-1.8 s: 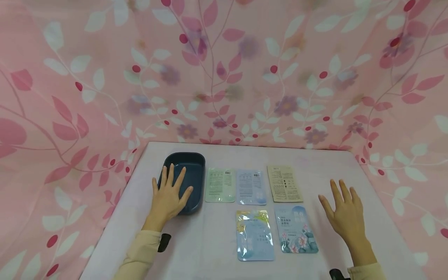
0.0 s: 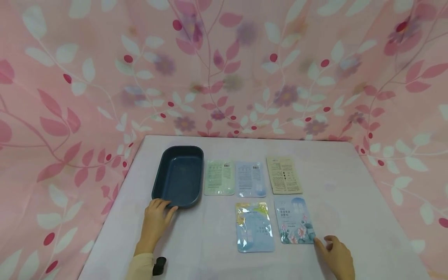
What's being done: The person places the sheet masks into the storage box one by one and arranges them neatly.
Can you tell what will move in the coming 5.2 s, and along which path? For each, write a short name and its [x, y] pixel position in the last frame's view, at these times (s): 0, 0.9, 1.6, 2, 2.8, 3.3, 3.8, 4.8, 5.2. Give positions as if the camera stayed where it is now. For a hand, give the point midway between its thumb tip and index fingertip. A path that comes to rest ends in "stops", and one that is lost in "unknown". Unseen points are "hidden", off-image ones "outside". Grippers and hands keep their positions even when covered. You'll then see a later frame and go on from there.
blue sheet mask packet with pink flowers: [295, 220] [293, 220] [294, 220] [301, 210] [271, 169] [241, 163] [215, 162] [183, 177] [185, 180]
right hand: [322, 241] [313, 243] [313, 237] [310, 216] [282, 177] [248, 165] [218, 163] [182, 176] [191, 184]

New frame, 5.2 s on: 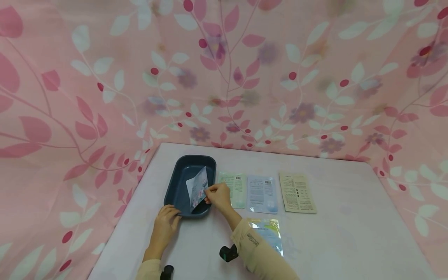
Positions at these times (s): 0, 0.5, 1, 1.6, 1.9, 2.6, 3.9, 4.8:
right hand: [203, 193] [198, 198] [199, 201] [199, 200] [204, 197] [234, 200] [287, 241] [278, 247]

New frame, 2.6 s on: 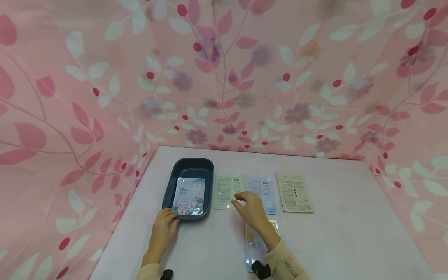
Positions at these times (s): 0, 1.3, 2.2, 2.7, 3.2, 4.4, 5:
blue and yellow sheet mask packet: [260, 245] [260, 245] [260, 245] [261, 243] [259, 245] [261, 236] [257, 216]
right hand: [231, 201] [286, 241] [277, 248] [272, 244] [273, 246] [276, 235] [273, 215]

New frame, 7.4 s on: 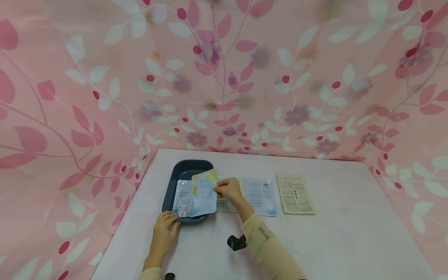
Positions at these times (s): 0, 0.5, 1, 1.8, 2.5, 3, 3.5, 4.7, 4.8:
blue and yellow sheet mask packet: [204, 193] [200, 196] [196, 198] [190, 201] stops
right hand: [213, 189] [209, 192] [204, 194] [201, 196] [208, 197] [232, 193] [258, 192] [301, 199] [305, 200]

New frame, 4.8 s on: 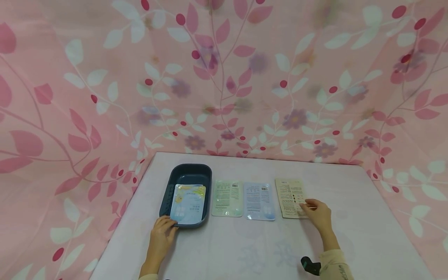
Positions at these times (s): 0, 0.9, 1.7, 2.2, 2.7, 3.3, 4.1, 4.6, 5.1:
beige sheet mask packet: [293, 198] [293, 198] [292, 198] [292, 197] [293, 191] [276, 184] [248, 183] [229, 184] [213, 191]
right hand: [303, 204] [310, 211] [306, 214] [309, 214] [308, 206] [290, 197] [266, 195] [246, 195] [231, 198]

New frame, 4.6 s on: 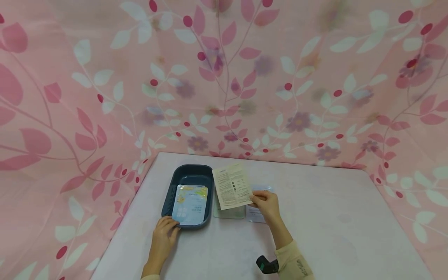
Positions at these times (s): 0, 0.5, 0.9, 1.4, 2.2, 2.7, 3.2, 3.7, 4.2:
beige sheet mask packet: [232, 186] [216, 192] [210, 195] [203, 198] [194, 201] [191, 201] stops
right hand: [249, 197] [233, 200] [224, 203] [215, 203] [206, 208] [202, 209] [200, 210] [212, 209] [264, 206]

